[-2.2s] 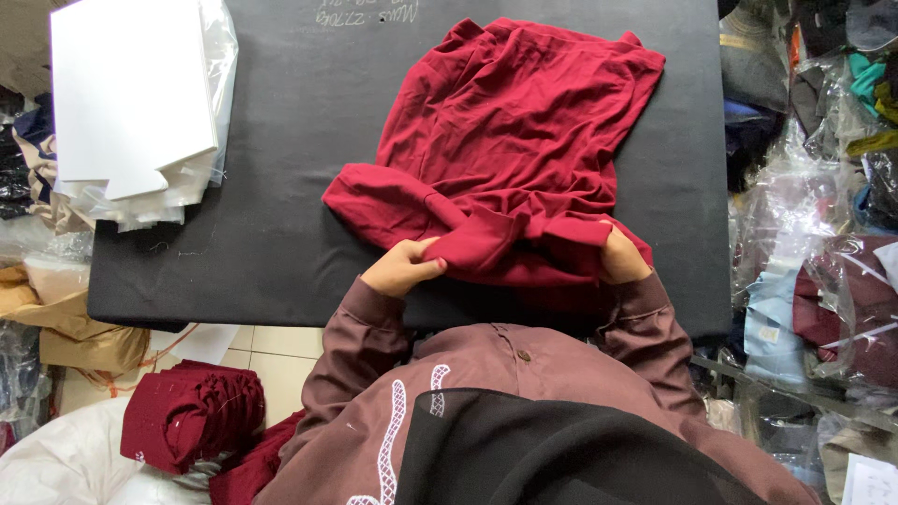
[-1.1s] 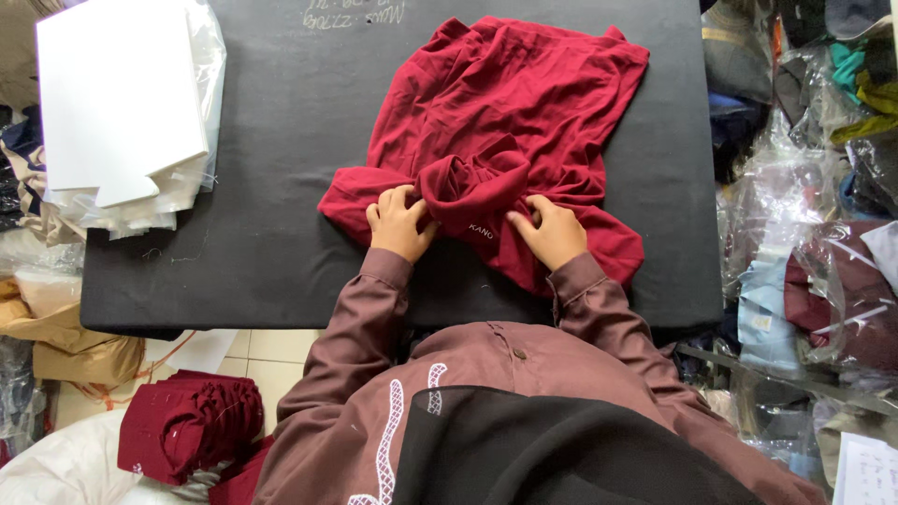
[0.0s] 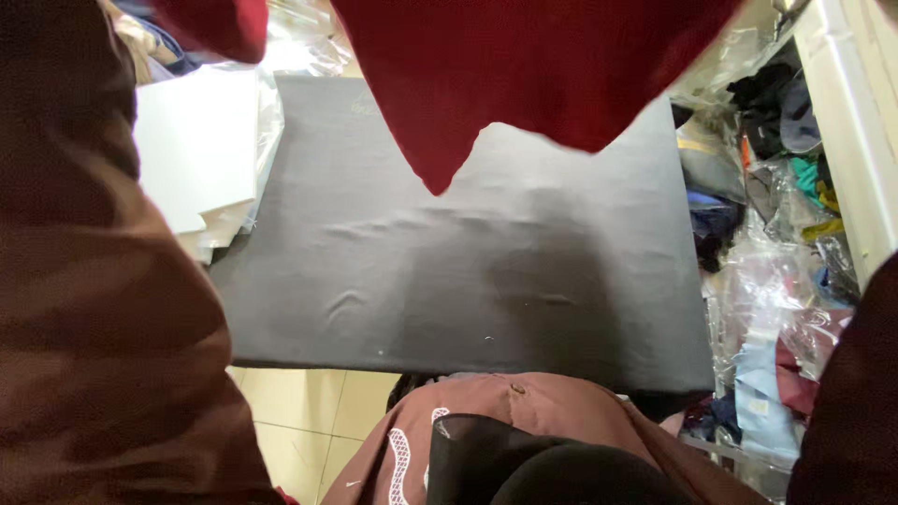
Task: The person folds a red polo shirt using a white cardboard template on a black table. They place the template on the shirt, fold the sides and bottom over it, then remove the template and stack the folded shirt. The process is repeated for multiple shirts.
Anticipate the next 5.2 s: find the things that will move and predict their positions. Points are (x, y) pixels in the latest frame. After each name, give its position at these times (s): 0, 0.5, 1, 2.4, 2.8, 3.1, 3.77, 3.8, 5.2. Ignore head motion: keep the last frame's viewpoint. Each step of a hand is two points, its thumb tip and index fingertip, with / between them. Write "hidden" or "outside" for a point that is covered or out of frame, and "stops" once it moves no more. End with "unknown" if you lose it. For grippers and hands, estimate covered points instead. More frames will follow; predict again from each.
red polo shirt: hidden hidden (508, 187) (517, 245) (525, 251) (532, 252) (525, 249) (524, 246) (520, 224)

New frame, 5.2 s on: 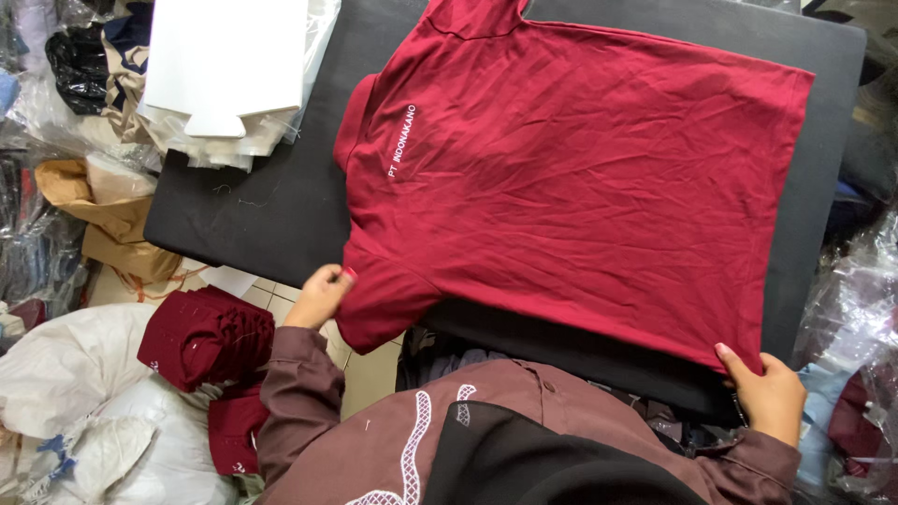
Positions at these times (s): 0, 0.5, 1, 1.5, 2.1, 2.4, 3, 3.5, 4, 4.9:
red polo shirt: (568, 182) (584, 179) (571, 177) (571, 177) (571, 177) (571, 177) (571, 177) (571, 177) (571, 177) (487, 234)
white cardboard template: (227, 49) (227, 49) (227, 49) (227, 49) (224, 37) (218, 34) outside (317, 211) (535, 140) (596, 210)
left hand: (362, 278)/(362, 282) (316, 272)/(300, 273) (265, 128)/(223, 88) (261, 139)/(230, 96) (259, 137)/(228, 95) (248, 127)/(227, 105) (23, 67)/(40, 61) (136, 214)/(158, 178) (232, 118)/(226, 75) (381, 96)/(373, 97)
right hand: (721, 348)/(738, 366) (737, 323)/(785, 331) (578, 280)/(597, 264) (531, 275)/(549, 260) (528, 283)/(548, 269) (531, 288)/(549, 274) (472, 251)/(481, 233) (529, 212)/(442, 196) (562, 242)/(567, 229) (604, 298)/(614, 284)

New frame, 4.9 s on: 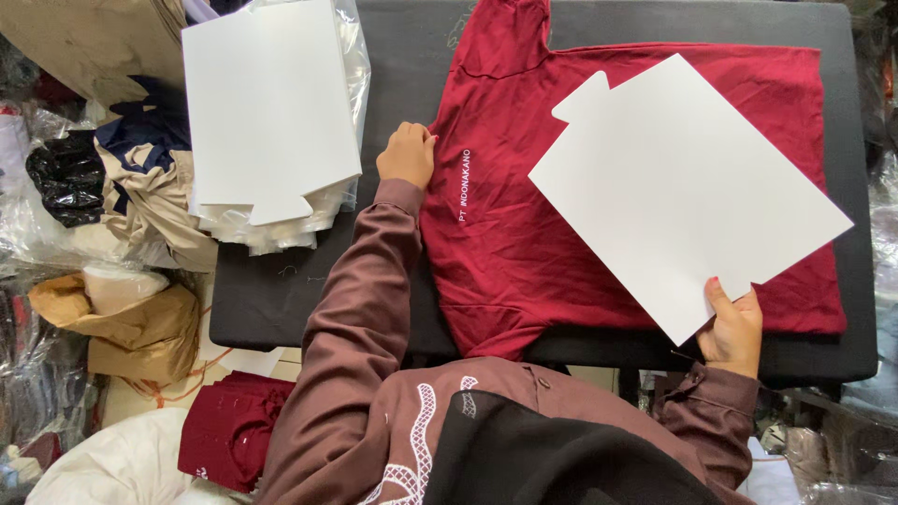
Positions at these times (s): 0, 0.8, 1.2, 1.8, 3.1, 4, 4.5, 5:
red polo shirt: (561, 245) (736, 197) (736, 195) (731, 181) (666, 174) (647, 194) (632, 174) (616, 163)
white cardboard template: (688, 196) (589, 185) (584, 187) (573, 182) (529, 186) (581, 195) stops
left hand: (435, 134)/(426, 136) (415, 193)/(392, 170) (431, 184)/(408, 151) (425, 176)/(408, 152) (429, 258)/(404, 235) (422, 341)/(421, 323) (422, 200)/(460, 174) (434, 240)/(386, 238)
right hand: (713, 280)/(715, 264) (662, 224)/(666, 210) (658, 226)/(668, 221) (657, 211)/(666, 202) (604, 209)/(624, 187) (617, 307)/(628, 263) (852, 257)/(848, 248) (811, 242)/(841, 240)

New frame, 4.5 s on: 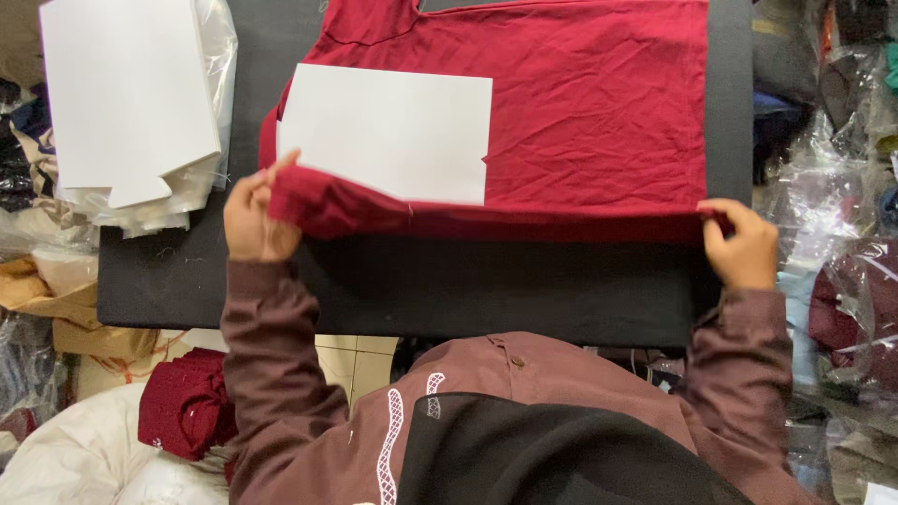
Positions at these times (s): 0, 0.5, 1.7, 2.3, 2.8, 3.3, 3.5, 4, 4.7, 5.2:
red polo shirt: (512, 140) (507, 129) (512, 192) (515, 197) (514, 189) (515, 182) (510, 177) (509, 175) (467, 255) (467, 255)
white cardboard template: (390, 133) (390, 133) (390, 133) (390, 133) (390, 133) (390, 133) (390, 133) (390, 133) (384, 173) (399, 179)
left hand: (259, 172)/(301, 145) (311, 212)/(266, 212) (322, 205)/(315, 211) (335, 203)/(322, 210) (341, 203)/(325, 213) (352, 197)/(339, 208) (354, 193)/(341, 204) (376, 207)/(384, 209) (348, 158)/(336, 122) (352, 141)/(355, 128)
right hand: (706, 216)/(702, 206) (686, 203)/(717, 199) (663, 240)/(675, 240) (548, 258)/(549, 235) (668, 260)/(701, 239) (385, 202)/(379, 172) (378, 189)/(383, 153) (416, 174)/(419, 155) (461, 161)/(480, 129) (459, 162)/(475, 130)

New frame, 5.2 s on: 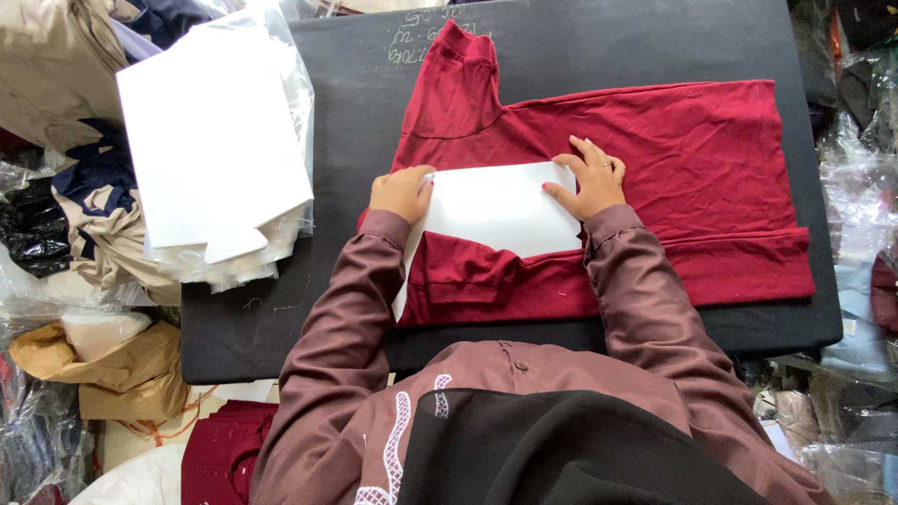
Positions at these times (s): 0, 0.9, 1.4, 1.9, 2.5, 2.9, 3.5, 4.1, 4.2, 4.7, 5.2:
red polo shirt: (561, 278) (602, 207) (604, 193) (593, 226) (575, 257) (580, 253) (586, 231) (586, 242) (589, 242) (574, 249) (572, 247)
white cardboard template: (491, 208) (525, 245) stops
left hand: (433, 175)/(434, 162) (434, 116)/(424, 117) (442, 73)/(439, 86) (411, 105)/(413, 106) (398, 267)/(395, 251) (396, 266)/(399, 267) (415, 276)/(427, 274) (421, 232)/(415, 228) (422, 228)/(410, 220) (466, 257)/(465, 224) (520, 228)/(524, 221)
right hand: (540, 186)/(552, 155) (466, 204)/(469, 167) (480, 196)/(477, 163) (722, 134)/(720, 134) (795, 239)/(786, 250) (696, 200)/(712, 172) (483, 256)/(465, 228) (495, 232)/(511, 209) (493, 224)/(514, 198) (711, 214)/(740, 198) (751, 162)/(772, 163)

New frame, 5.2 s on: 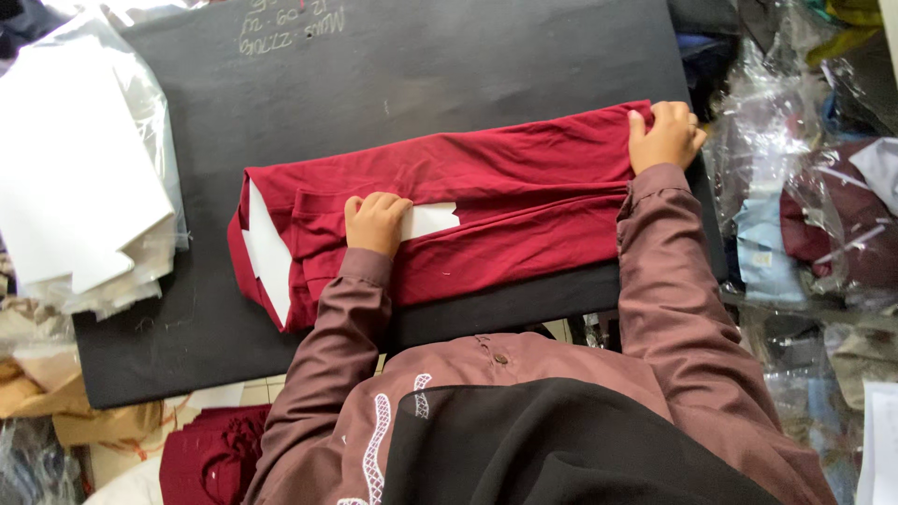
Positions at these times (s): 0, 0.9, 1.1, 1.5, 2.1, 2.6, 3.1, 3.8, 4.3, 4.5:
red polo shirt: (470, 217) (467, 203) (469, 195) (343, 198) (364, 207) (373, 209) (388, 219) (267, 83) (355, 166) (355, 167)
left hand: (408, 206)/(410, 199) (449, 228)/(414, 185) (450, 221)/(422, 182) (402, 270)/(381, 235) (337, 256)/(352, 259) (297, 236)/(313, 254) (299, 202)/(278, 205) (174, 191)/(153, 171) (301, 257)/(300, 238) (296, 208)/(302, 200)
right hand: (630, 105)/(651, 104) (640, 165)/(667, 163) (636, 148)/(644, 146) (363, 157)/(362, 112) (294, 206)/(274, 180) (426, 150)/(451, 147) (448, 198)/(470, 190) (391, 59)/(392, 50) (460, 190)/(450, 181) (426, 147)/(430, 143)

